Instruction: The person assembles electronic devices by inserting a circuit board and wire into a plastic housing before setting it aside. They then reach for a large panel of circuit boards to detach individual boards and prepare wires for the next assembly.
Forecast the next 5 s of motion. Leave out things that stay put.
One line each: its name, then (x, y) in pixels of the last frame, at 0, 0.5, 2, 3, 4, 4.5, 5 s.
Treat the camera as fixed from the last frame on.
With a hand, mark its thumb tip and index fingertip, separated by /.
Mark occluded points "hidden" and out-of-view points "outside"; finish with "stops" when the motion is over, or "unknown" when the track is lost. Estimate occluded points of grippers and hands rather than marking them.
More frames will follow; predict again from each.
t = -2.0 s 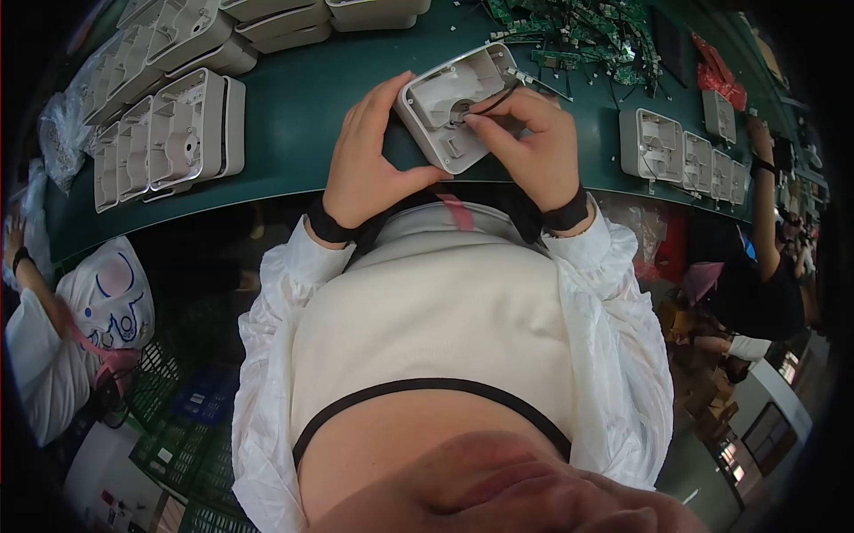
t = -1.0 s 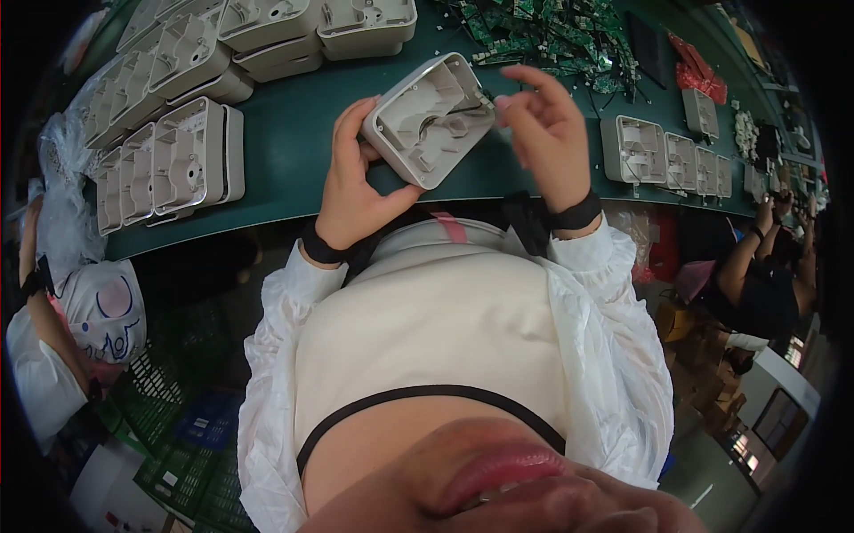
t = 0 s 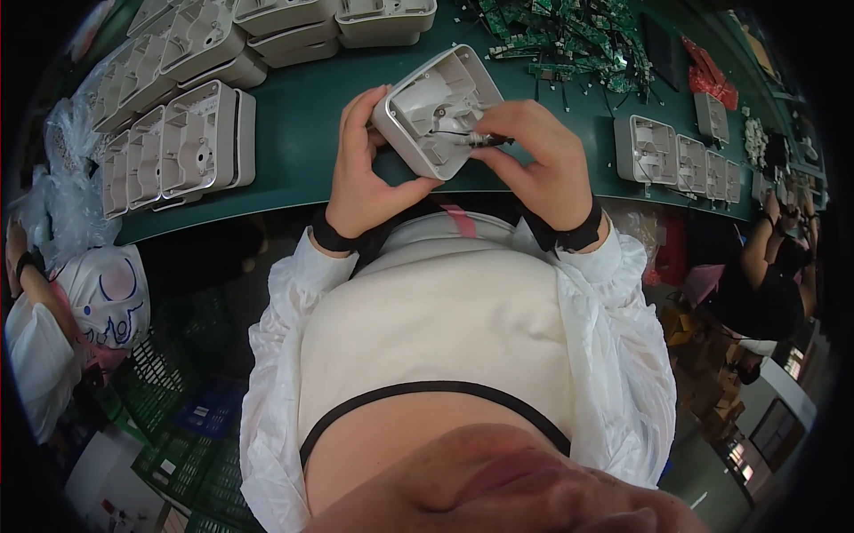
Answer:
white plastic housing: (438, 112) (448, 113) (593, 142) (636, 144) stops
white plastic housing: (198, 139) (198, 139) (201, 145) (402, 126) stops
green circuit board with wire: (491, 139) (475, 171) (588, 192) hidden hidden hidden hidden
left hand: (437, 181)/(386, 88) (432, 182)/(394, 91) (247, 170)/(213, 161) (397, 192)/(395, 187) (410, 194)/(381, 132) (401, 184)/(335, 101) (403, 184)/(352, 101)
right hand: (487, 150)/(481, 129) (489, 188)/(486, 177) (596, 183)/(599, 178) (563, 90)/(573, 59) (581, 82)/(586, 70) (591, 90)/(587, 85) (609, 49)/(598, 38)

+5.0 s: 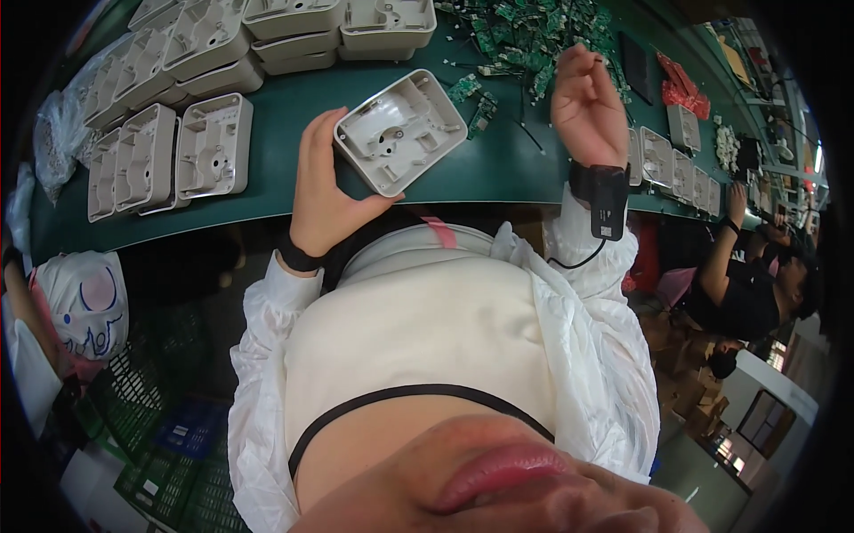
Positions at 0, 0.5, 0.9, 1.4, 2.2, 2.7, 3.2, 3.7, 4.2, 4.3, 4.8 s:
white plastic housing: (399, 133) (391, 134) (385, 134) (385, 137) (371, 127) (372, 124) (366, 120) (366, 122) (417, 151) (448, 161) (529, 181)
green circuit board with wire: (587, 56) (533, 48) (511, 98) (452, 147) (440, 105) (420, 156) (414, 164) (398, 172) (428, 216) (456, 225) (521, 235)
left hand: (393, 190)/(346, 105) (392, 196)/(342, 111) (394, 193)/(337, 110) (393, 194)/(339, 115) (379, 182)/(325, 106) (380, 183)/(325, 105) (374, 179)/(320, 102) (376, 184)/(319, 101) (402, 223)/(368, 113) (428, 229)/(398, 116) (470, 125)/(491, 105)
right hand: (598, 62)/(589, 52) (520, 50)/(506, 37) (439, 123)/(432, 115) (413, 158)/(398, 154) (443, 102)/(420, 91) (428, 153)/(421, 149) (401, 168)/(397, 144) (409, 159)/(399, 141) (438, 213)/(429, 201) (465, 222)/(460, 209) (532, 233)/(529, 224)

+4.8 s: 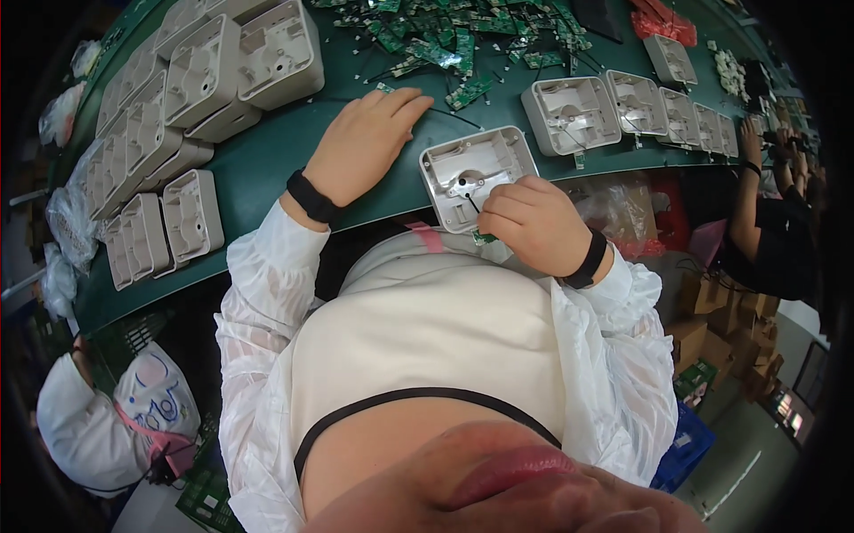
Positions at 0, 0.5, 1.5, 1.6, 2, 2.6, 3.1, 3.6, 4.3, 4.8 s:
white plastic housing: (479, 177) (488, 136) stops
white plastic housing: (192, 216) (192, 216) (192, 216) (192, 216) (191, 215) (280, 183) (282, 182) (279, 188) (272, 191) (282, 190)
green circuit board with wire: (484, 237) (491, 192) hidden hidden hidden hidden hidden hidden (499, 182) (499, 182)
green circuit board with wire: hidden hidden (367, 127) (390, 101) (445, 69) (408, 88) (346, 89) (311, 114) (317, 135) (328, 128)
green circuit board with wire: (384, 89) (359, 104) (359, 97) stops
left hand: (408, 135)/(422, 109) (345, 94)/(348, 83) (274, 236)/(260, 222) (221, 237)/(197, 235) (224, 240)/(215, 238) (302, 241)/(295, 229) (308, 236)/(231, 190) (306, 236)/(238, 187) (307, 241)/(238, 184) (314, 240)/(245, 183)
right hand: (498, 232)/(489, 224) (509, 188)/(497, 180) (361, 145)/(347, 167) (382, 130)/(364, 142) (394, 104)/(379, 89) (369, 140)/(360, 125) (325, 158)/(321, 140) (307, 183)/(299, 170) (296, 196)/(289, 184) (305, 199)/(298, 184)

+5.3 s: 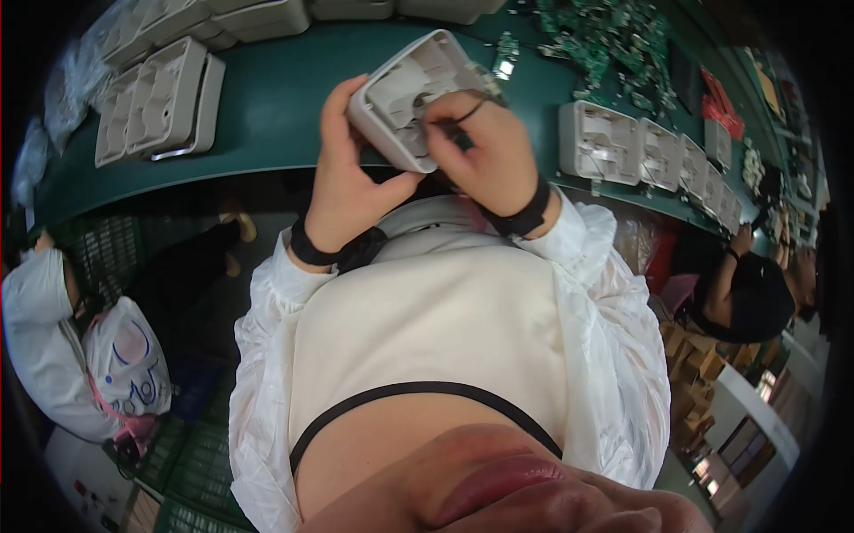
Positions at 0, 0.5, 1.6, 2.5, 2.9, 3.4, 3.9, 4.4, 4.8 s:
white plastic housing: (415, 101) (423, 99) (422, 86) (415, 92) (418, 92) (412, 90) (406, 81) (399, 86) (395, 92)
green circuit board with wire: (488, 85) (479, 82) (464, 76) (469, 64) (472, 64) (438, 80) (446, 75) (425, 52) (435, 64)
left hand: (417, 172)/(365, 76) (421, 172)/(364, 79) (401, 161)/(368, 60) (407, 170)/(357, 72) (408, 167)/(358, 70) (393, 167)/(350, 72) (385, 157)/(340, 64) (374, 162)/(336, 66) (376, 165)/(344, 66)
right hand: (431, 128)/(431, 113) (420, 131)/(424, 116) (417, 116)/(419, 104) (422, 116)/(418, 104) (418, 113)/(415, 101) (403, 127)/(398, 114) (400, 127)/(402, 115) (405, 125)/(401, 101) (436, 94)/(423, 78)

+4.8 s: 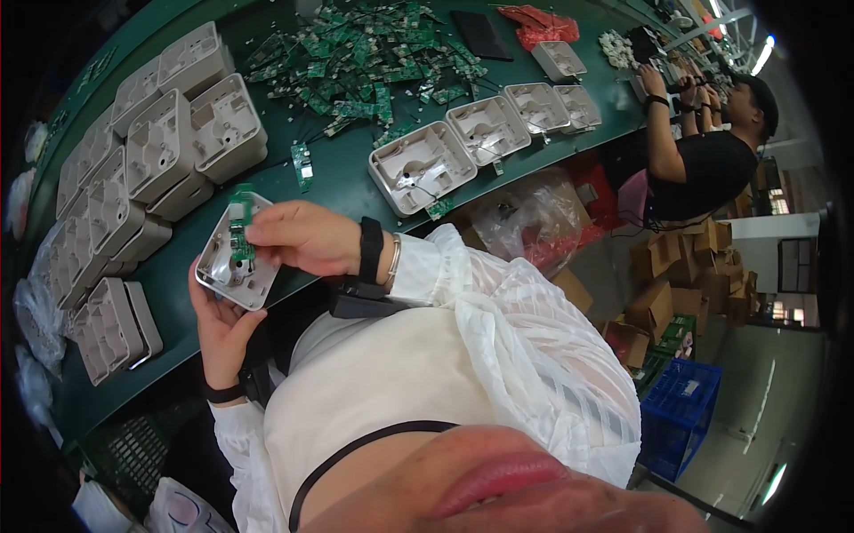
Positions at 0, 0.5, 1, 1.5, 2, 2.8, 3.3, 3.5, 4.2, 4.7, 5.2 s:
white plastic housing: (488, 129) (488, 129) (488, 129) (488, 129) (488, 129) (488, 129) (506, 127) (527, 123) (594, 113) stops
white plastic housing: (422, 167) (422, 167) (422, 167) (422, 167) (422, 167) (422, 167) (422, 167) (485, 150) (566, 123) stops
white plastic housing: (242, 252) (254, 248) (257, 251) (256, 248) (260, 245) (333, 218) (370, 207) (404, 190) (523, 140) stops
white plastic housing: (226, 121) (226, 121) (226, 121) (226, 121) (226, 121) (226, 121) (226, 121) (226, 121) (226, 121) (226, 121) (212, 144)
white plastic housing: (536, 108) (536, 108) (536, 108) (536, 108) (536, 108) (536, 108) (536, 108) (566, 102) (617, 101) (604, 102) (604, 102)
white plastic housing: (576, 108) (576, 108) (576, 108) (576, 108) (576, 108) (576, 108) (576, 108) (598, 103) (611, 101) (620, 100) (620, 100)
green circuit board with wire: (439, 208) (439, 208) (439, 208) (439, 208) (439, 208) (439, 208) (439, 208) (501, 189) hidden hidden hidden
green circuit board with wire: (242, 223) (278, 242) (285, 285) (281, 284) (297, 291) (366, 253) (402, 241) (436, 222) (538, 172) stops
left hand: (261, 313)/(201, 253) (270, 309)/(206, 255) (279, 307)/(211, 253) (276, 308)/(212, 254) (274, 307)/(213, 245) (314, 282)/(284, 205) (348, 267)/(317, 189) (383, 247)/(352, 174) (499, 178)/(485, 135) (205, 157)/(163, 118) (235, 199)/(221, 190)
right hand: (254, 244)/(242, 238) (301, 245)/(289, 229) (309, 276)/(297, 271) (303, 285)/(294, 277) (298, 289)/(291, 284) (452, 171)/(472, 131) (488, 158)/(513, 122) (512, 150)/(535, 120) (579, 121)/(590, 101) (503, 156)/(500, 128) (386, 144)/(393, 127)

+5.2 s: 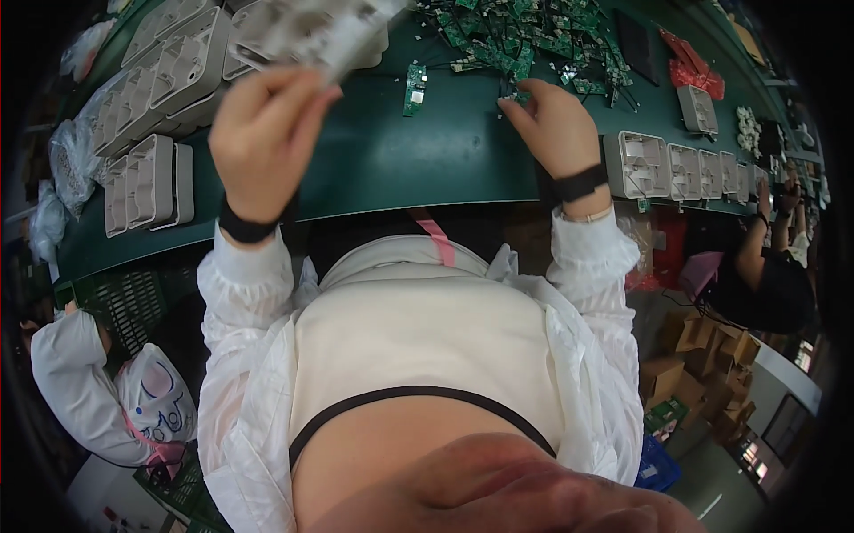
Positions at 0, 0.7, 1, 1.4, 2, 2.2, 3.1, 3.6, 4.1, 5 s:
white plastic housing: (320, 29) (433, 150) (438, 152) (441, 154) (451, 157) (454, 159) (452, 165) (452, 162) (457, 162) (451, 150)
green circuit board with wire: (516, 97) (552, 106) (557, 108) (558, 109) (547, 118) (606, 136) (550, 218) (521, 208) (492, 183) (485, 187)
left hand: (327, 95)/(315, 80) (402, 214)/(407, 202) (408, 215)/(412, 202) (407, 212)/(401, 121) (426, 206)/(404, 104) (430, 212)/(416, 113) (436, 222)/(418, 118) (431, 218)/(410, 114) (432, 215)/(417, 111) (437, 203)/(411, 106)
right hand: (508, 102)/(521, 88) (570, 130)/(571, 125) (544, 160)/(559, 168) (545, 163)/(557, 166) (571, 141)/(569, 132) (554, 146)/(556, 138) (475, 189)/(471, 182) (494, 206)/(495, 169) (503, 201)/(496, 174) (487, 211)/(484, 172)

